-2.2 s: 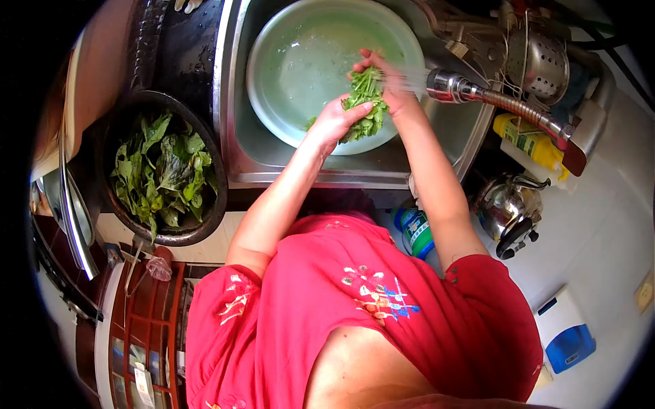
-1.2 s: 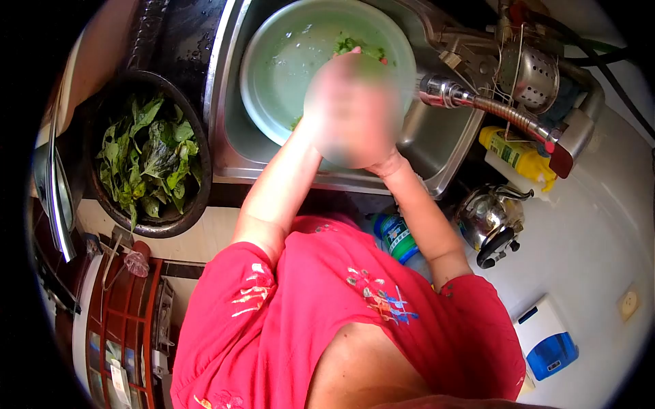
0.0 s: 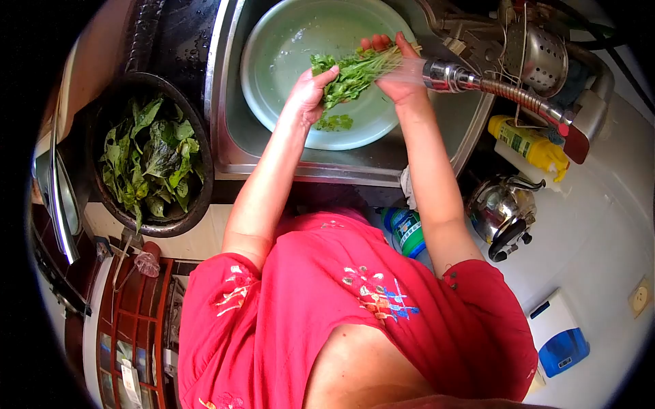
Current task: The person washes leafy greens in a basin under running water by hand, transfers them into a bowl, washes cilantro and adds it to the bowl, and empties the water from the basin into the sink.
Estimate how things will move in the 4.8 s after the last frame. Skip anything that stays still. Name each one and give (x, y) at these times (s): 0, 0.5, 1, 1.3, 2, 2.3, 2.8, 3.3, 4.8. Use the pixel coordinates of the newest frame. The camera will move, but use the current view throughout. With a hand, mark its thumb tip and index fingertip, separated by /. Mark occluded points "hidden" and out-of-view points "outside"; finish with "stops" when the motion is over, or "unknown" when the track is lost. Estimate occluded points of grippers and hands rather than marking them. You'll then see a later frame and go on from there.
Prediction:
bunch of cilantro: (358, 70) (366, 59) (358, 89) (367, 95) (373, 96) (359, 93) (369, 72) (372, 78) (383, 59)
left hand: (338, 67)/(343, 65) (362, 63)/(364, 54) (366, 93)/(371, 91) (374, 86)/(377, 93) (377, 89)/(381, 94) (366, 89)/(376, 100) (383, 88)/(362, 60) (359, 66)/(359, 63) (333, 42)/(357, 45)
right hand: (399, 36)/(387, 40) (407, 33)/(395, 29) (348, 64)/(348, 53) (366, 43)/(362, 43) (382, 30)/(377, 51) (378, 33)/(343, 38) (386, 63)/(382, 53) (368, 73)/(357, 72) (381, 63)/(386, 41)

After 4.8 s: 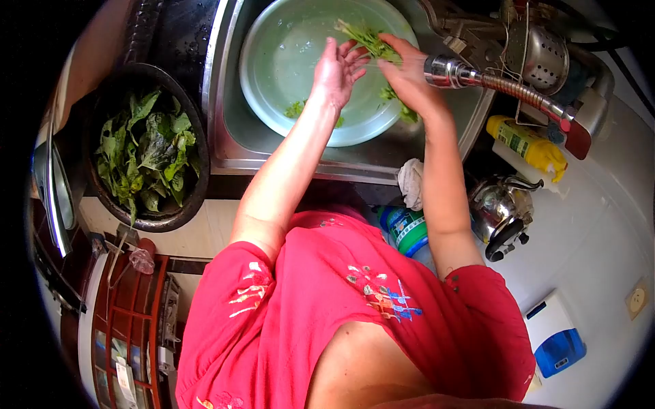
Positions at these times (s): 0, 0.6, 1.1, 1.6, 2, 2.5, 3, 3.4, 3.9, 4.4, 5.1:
bunch of cilantro: (384, 55) (374, 83) (361, 69) (351, 47) (372, 45) (390, 52) (362, 55) (183, 131) (121, 222) (105, 243) (174, 158)
pale green plastic basin: (330, 70) (330, 70) (330, 70) (330, 70) (330, 70) (330, 70) (330, 70) (330, 70) (330, 70) (328, 83) (319, 101)
left hand: (334, 37)/(357, 41) (353, 36)/(366, 37) (324, 33)/(330, 32) (353, 21)/(358, 21) (404, 50)/(396, 53) (419, 58)/(415, 58) (398, 24)/(388, 43) (110, 118)/(134, 146) (62, 289)/(87, 296) (83, 264)/(88, 262) (190, 179)/(172, 151)
right hand: (381, 59)/(387, 37) (372, 83)/(372, 64) (406, 51)/(378, 44) (381, 35)/(366, 35) (391, 30)/(364, 29) (390, 47)/(369, 45) (420, 61)/(405, 57) (494, 64)/(484, 59) (435, 109)/(419, 95) (337, 133)/(339, 120) (335, 131)/(337, 123)

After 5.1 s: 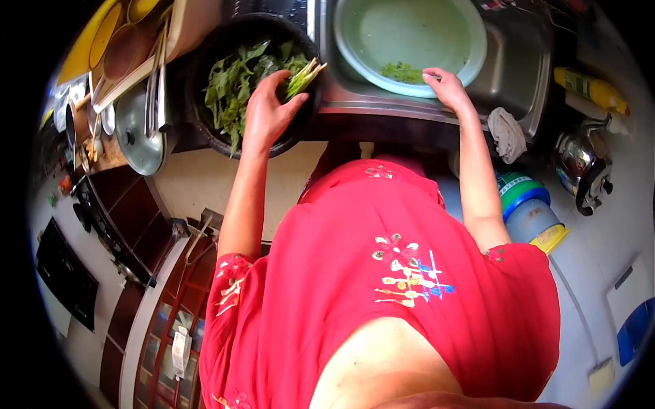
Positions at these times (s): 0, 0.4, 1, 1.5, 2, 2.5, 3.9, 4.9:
bunch of cilantro: (283, 88) (283, 106) stops
pale green plastic basin: (409, 37) (433, 31) (425, 31) (462, 39) (459, 38) (462, 37) (457, 9) (450, 6)
left hand: (302, 95)/(286, 73) (398, 79)/(401, 72) (354, 61)/(357, 63) (424, 69)/(424, 72) (373, 52)/(378, 56) outside outside outside
right hand: (425, 75)/(425, 72) (481, 74)/(479, 75) (473, 73)/(464, 74) (503, 82)/(498, 80) (492, 59)/(495, 58) (493, 64)/(496, 70) (419, 91)/(421, 94) (415, 89)/(418, 94)

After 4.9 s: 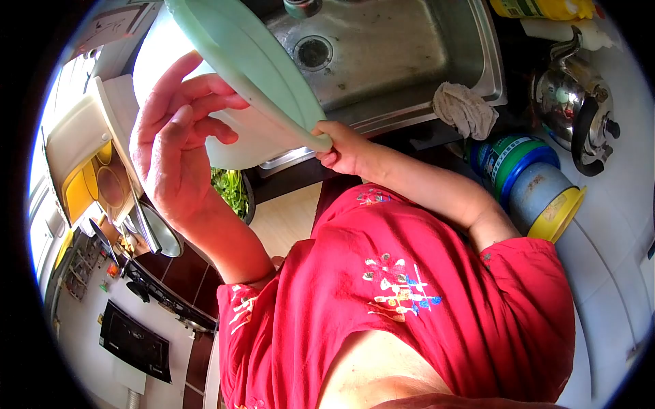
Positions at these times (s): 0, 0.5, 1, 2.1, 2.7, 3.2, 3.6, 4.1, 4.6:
pale green plastic basin: (233, 84) (231, 85) (234, 86) (266, 73) (294, 77) (297, 70) (302, 65) (309, 63) (307, 73)
left hand: (177, 111)/(199, 56) (174, 119)/(193, 63) (174, 118)/(193, 66) (212, 121)/(217, 80) (247, 148)/(247, 121) (255, 157)/(256, 132) (286, 155)/(285, 140) (294, 147)/(294, 136) (287, 174)/(292, 163)
right hand: (313, 133)/(318, 135) (309, 134)/(316, 137) (311, 134)/(318, 137) (345, 114)/(346, 116) (391, 86)/(390, 91) (396, 74)/(399, 78) (393, 68)/(394, 64) (388, 67)/(391, 62) (400, 65)/(401, 56)

